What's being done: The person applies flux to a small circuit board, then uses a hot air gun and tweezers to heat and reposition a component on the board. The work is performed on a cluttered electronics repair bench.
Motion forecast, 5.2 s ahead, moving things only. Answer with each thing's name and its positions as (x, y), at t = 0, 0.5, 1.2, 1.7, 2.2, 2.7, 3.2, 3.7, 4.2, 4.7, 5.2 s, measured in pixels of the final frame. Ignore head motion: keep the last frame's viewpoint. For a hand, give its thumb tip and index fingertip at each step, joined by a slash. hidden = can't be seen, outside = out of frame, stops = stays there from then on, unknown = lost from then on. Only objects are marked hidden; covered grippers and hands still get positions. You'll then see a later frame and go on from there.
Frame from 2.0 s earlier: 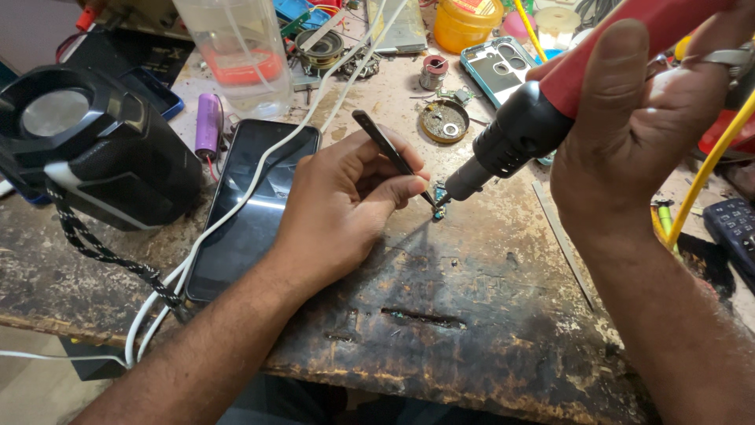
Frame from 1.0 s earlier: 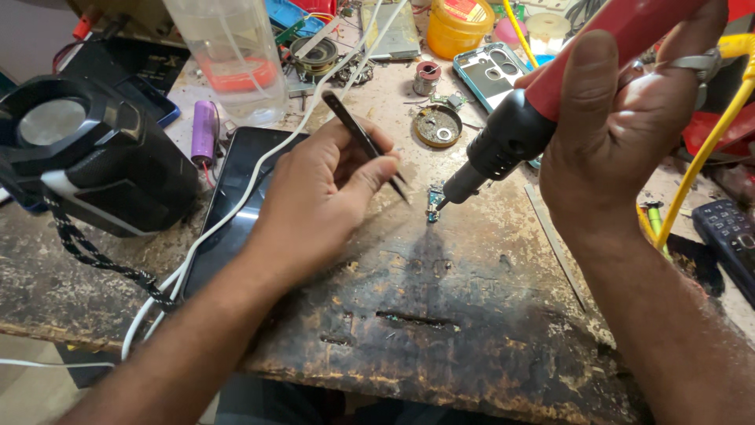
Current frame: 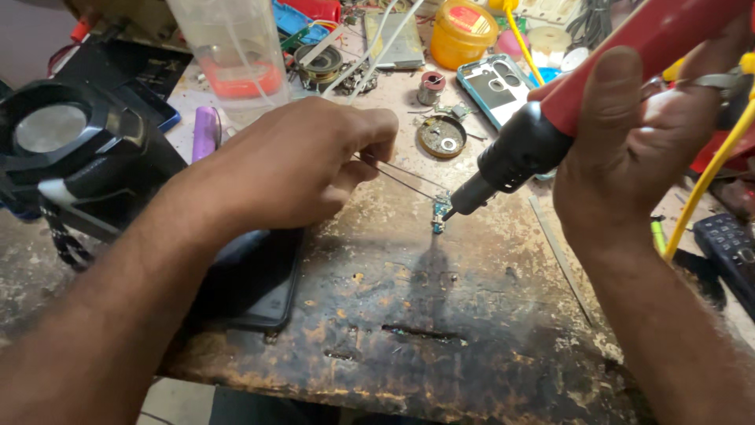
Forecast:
red and black hot air gun: (566, 106) (577, 101) (584, 103) (581, 104) (581, 105) (579, 108) (578, 106) (571, 109) (567, 111) stops
black metal tweezers: (380, 166) (384, 185) (384, 190) stops
left hand: (367, 179)/(375, 157) (380, 200)/(388, 179) (380, 207)/(383, 185) (391, 203)/(389, 187) (381, 208)/(387, 188) (382, 206)/(386, 188) (384, 206)/(379, 187) (376, 207)/(379, 187) stops
right hand: (613, 93)/(690, 24) (636, 84)/(620, 90) (625, 92)/(624, 87) (622, 96)/(630, 83) (624, 93)/(637, 75) (625, 92)/(644, 68) (622, 94)/(653, 63) (627, 95)/(663, 58) (621, 98)/(663, 56) (623, 84)/(647, 58) (610, 98)/(667, 33)

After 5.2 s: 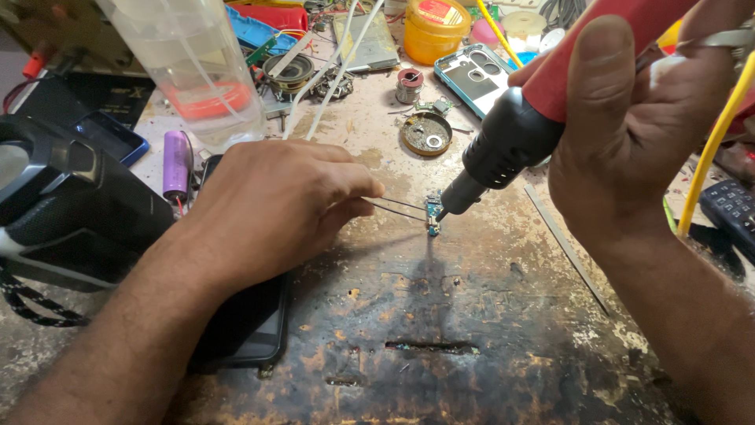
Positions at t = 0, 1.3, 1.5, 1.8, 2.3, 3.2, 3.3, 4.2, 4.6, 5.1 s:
right hand: (597, 75)/(645, 2) (595, 64)/(634, 12) (593, 67)/(632, 11) (594, 67)/(633, 9) (596, 75)/(647, 1) (585, 66)/(639, 1) (584, 67)/(641, 3) (589, 68)/(622, 27) (596, 74)/(616, 38) (588, 62)/(609, 45)

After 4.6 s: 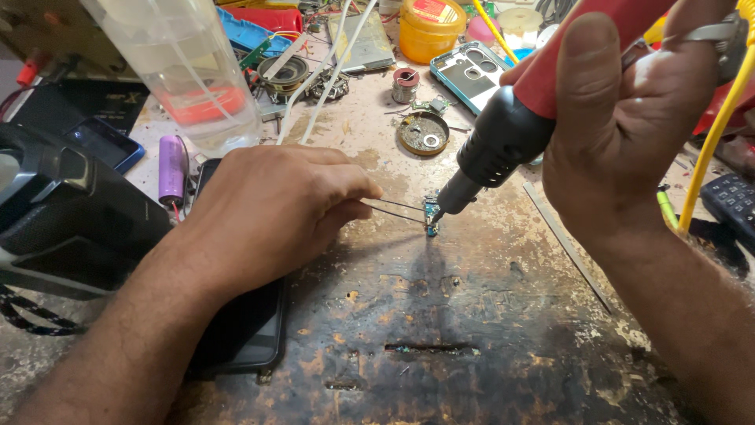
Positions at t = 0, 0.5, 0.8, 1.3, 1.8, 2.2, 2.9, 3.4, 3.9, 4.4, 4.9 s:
right hand: (594, 70)/(613, 33) (586, 58)/(606, 40) (586, 56)/(615, 26) (588, 64)/(617, 21) (584, 58)/(617, 15) (590, 61)/(616, 33) (590, 61)/(618, 31) (587, 66)/(617, 29) (583, 65)/(605, 42) (590, 50)/(620, 25) (591, 58)/(620, 37)

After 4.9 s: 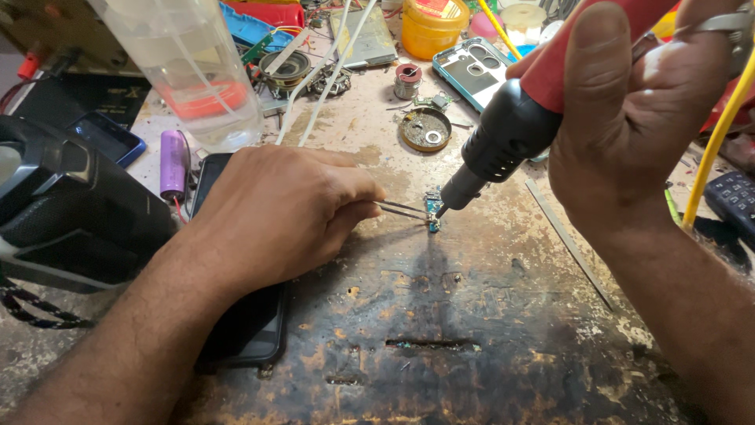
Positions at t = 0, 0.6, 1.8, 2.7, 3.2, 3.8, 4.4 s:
right hand: (595, 55)/(624, 34) (598, 62)/(624, 21) (598, 53)/(620, 23) (596, 46)/(617, 38) (585, 40)/outside (584, 55)/outside (579, 57)/outside

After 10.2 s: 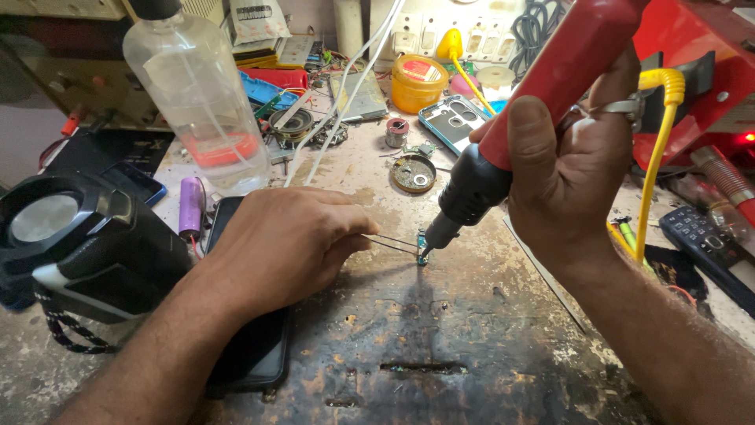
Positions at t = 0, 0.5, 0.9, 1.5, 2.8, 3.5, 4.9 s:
red and black hot air gun: (499, 141) (499, 139) (501, 139) (501, 138) (500, 138) (495, 143) (519, 144)
left hand: (363, 246)/(365, 239) (361, 245)/(366, 236) (362, 245)/(365, 238) (362, 246)/(364, 238) (362, 245)/(365, 238) (358, 250)/(364, 235) (364, 233)/(368, 222)
right hand: (526, 115)/(593, 41) (526, 109)/(592, 38) (529, 116)/(591, 46) (527, 117)/(595, 40) (525, 112)/(598, 33) (515, 115)/(580, 43) (546, 127)/(624, 58)

